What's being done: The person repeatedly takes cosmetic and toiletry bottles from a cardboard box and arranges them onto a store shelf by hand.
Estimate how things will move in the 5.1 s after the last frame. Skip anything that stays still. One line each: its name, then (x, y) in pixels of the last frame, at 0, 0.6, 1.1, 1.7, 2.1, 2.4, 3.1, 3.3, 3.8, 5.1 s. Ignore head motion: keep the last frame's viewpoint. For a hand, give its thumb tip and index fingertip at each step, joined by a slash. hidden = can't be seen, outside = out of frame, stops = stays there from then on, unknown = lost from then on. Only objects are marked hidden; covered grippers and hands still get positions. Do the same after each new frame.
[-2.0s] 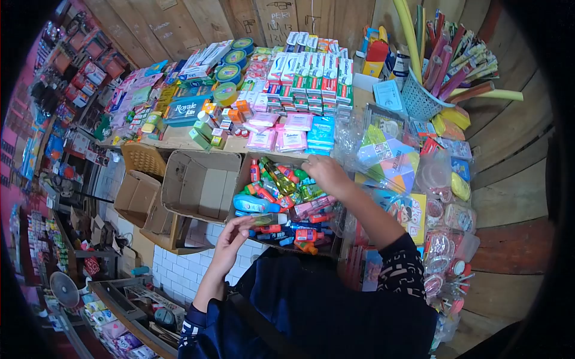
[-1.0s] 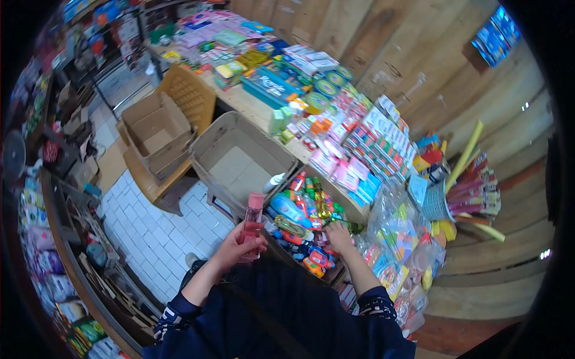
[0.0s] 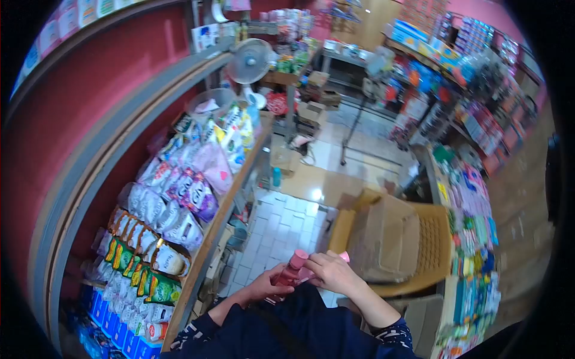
pink bottle with pink cap: (287, 276) (259, 155) (224, 124) (218, 108) (226, 102) (225, 92) (227, 93) (227, 92) (226, 93) (203, 40)
pink bottle with pink cap: (314, 268) (278, 121) (240, 89) (214, 13) (201, 38) (203, 38) (205, 38) (205, 38) (206, 37) (197, 28)
left hand: (293, 291)/(296, 270) (273, 163)/(264, 155) (226, 129)/(230, 127) (214, 113)/(213, 112) (223, 110)/(218, 108) (222, 99)/(218, 98) (223, 97)/(219, 100) (223, 96)/(219, 99) (221, 98)/(217, 101) (212, 40)/(184, 35)
right hand: (312, 283)/(305, 264) (292, 110)/(285, 103) (249, 78)/(240, 72) (215, 5)/(213, 2) (198, 34)/(194, 31) (200, 34)/(196, 31) (203, 34)/(197, 31) (203, 34)/(197, 31) (204, 33)/(198, 31) (198, 25)/(190, 24)

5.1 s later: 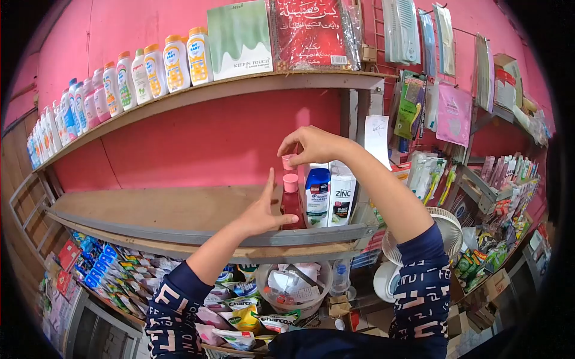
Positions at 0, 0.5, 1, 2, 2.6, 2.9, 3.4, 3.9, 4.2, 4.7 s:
left hand: (298, 219)/(268, 171) (294, 219)/(286, 194) (295, 219)/(286, 194) outside/(125, 342) unknown
right hand: (291, 164)/(283, 154) (294, 174)/(284, 165) (297, 179)/(283, 167) (205, 335)/(198, 324) unknown

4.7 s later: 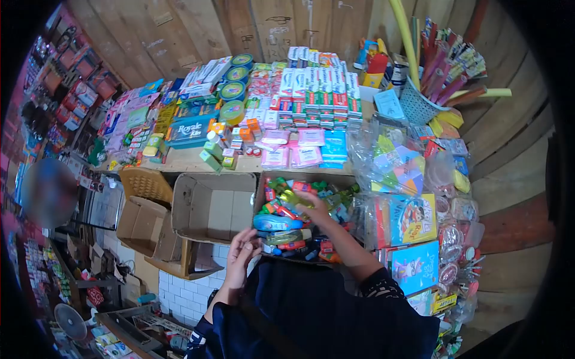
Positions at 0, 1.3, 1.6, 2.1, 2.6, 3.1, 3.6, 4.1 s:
olive-green bottle with green cap: (292, 197) (255, 254) (232, 262) (161, 308) (135, 349) (114, 350) outside outside
olive-green bottle with green cap: (342, 196) (320, 190) (278, 209) (182, 282) (144, 342) (102, 331) (91, 354) hidden
left hand: (249, 244)/(247, 229) (236, 263)/(261, 250) (209, 273)/(233, 259) (155, 320)/(150, 312) (135, 356)/(127, 350) (107, 343)/(108, 348) outside outside
right hand: (297, 207)/(296, 194) (319, 201)/(316, 185) (269, 201)/(262, 213) (167, 277)/(167, 288) (134, 346)/(142, 348) (88, 317)/(91, 319) (79, 343)/(78, 345) unknown

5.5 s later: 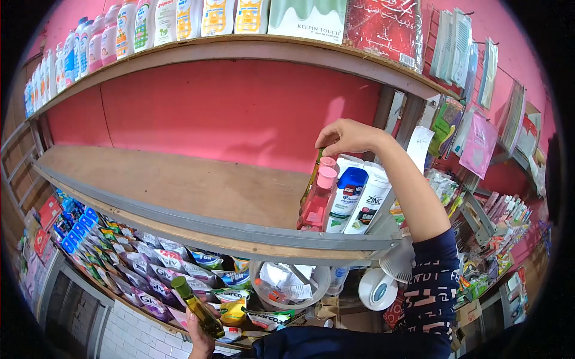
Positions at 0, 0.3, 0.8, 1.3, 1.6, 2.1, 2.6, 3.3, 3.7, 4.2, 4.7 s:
olive-green bottle with green cap: (199, 308) (199, 308) (229, 274) (299, 185) (314, 121) (322, 158) (317, 168) (319, 164) (317, 169) (317, 169) hidden
left hand: (190, 313)/(202, 300) (189, 313)/(202, 299) (237, 296)/(224, 256) (304, 216)/(276, 158) (311, 199)/(273, 135) (272, 316)/(259, 282) (206, 315)/(188, 294) (204, 314)/(189, 295) (211, 312)/(201, 295) (131, 348)/(118, 332) unknown
right hand: (326, 155)/(320, 148) (326, 156)/(320, 148) (312, 183)/(285, 163) (346, 162)/(326, 146) (343, 108)/(334, 98) (333, 142)/(323, 134) (330, 148)/(320, 143) (324, 141)/(317, 143) (337, 128)/(327, 124) (178, 324)/(169, 316) unknown

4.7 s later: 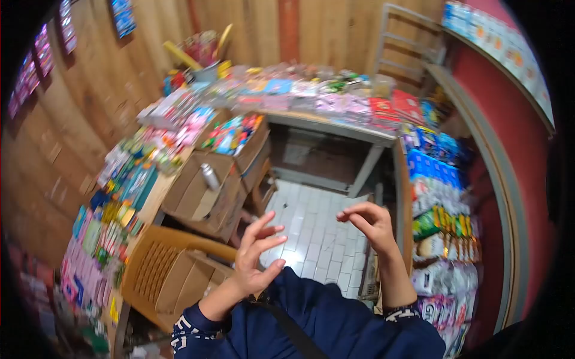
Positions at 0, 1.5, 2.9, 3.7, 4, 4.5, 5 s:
left hand: (283, 261)/(284, 238) (231, 126)/(228, 121) (224, 122)/(220, 123) (238, 134)/(230, 133) stops
right hand: (351, 217)/(345, 213) (258, 108)/(255, 110) (238, 115)/(235, 118) (234, 119)/(231, 121) (227, 118)/(225, 119) (242, 126)/(237, 128) (229, 121)/(227, 124)

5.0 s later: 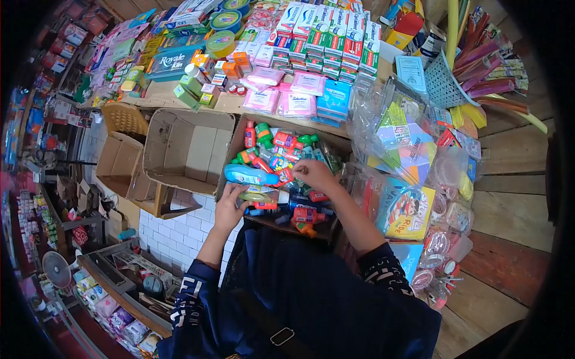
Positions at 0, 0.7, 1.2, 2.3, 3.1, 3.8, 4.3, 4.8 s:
light blue bottle with blue cap: (251, 175) (250, 175) (270, 156) (270, 153) (165, 238) (110, 297) (86, 316) (86, 323)
clear bottle with blue cap: (235, 201) (235, 201) (235, 201) (193, 199) (147, 274) (110, 303) (81, 312) (53, 315)
left hand: (249, 202)/(247, 187) (244, 207)/(243, 190) (215, 202)/(214, 195) (159, 194)/(176, 187) (131, 285)/(137, 267) (110, 305)/(108, 299) (82, 316)/(81, 317) (83, 322)/(84, 331)
right hand: (294, 175)/(294, 169) (269, 187)/(271, 173) (287, 147)/(288, 142) (281, 144)/(283, 133) (155, 228)/(153, 218) (92, 308)/(88, 308) (71, 313)/(71, 314) (45, 310)/(45, 311)

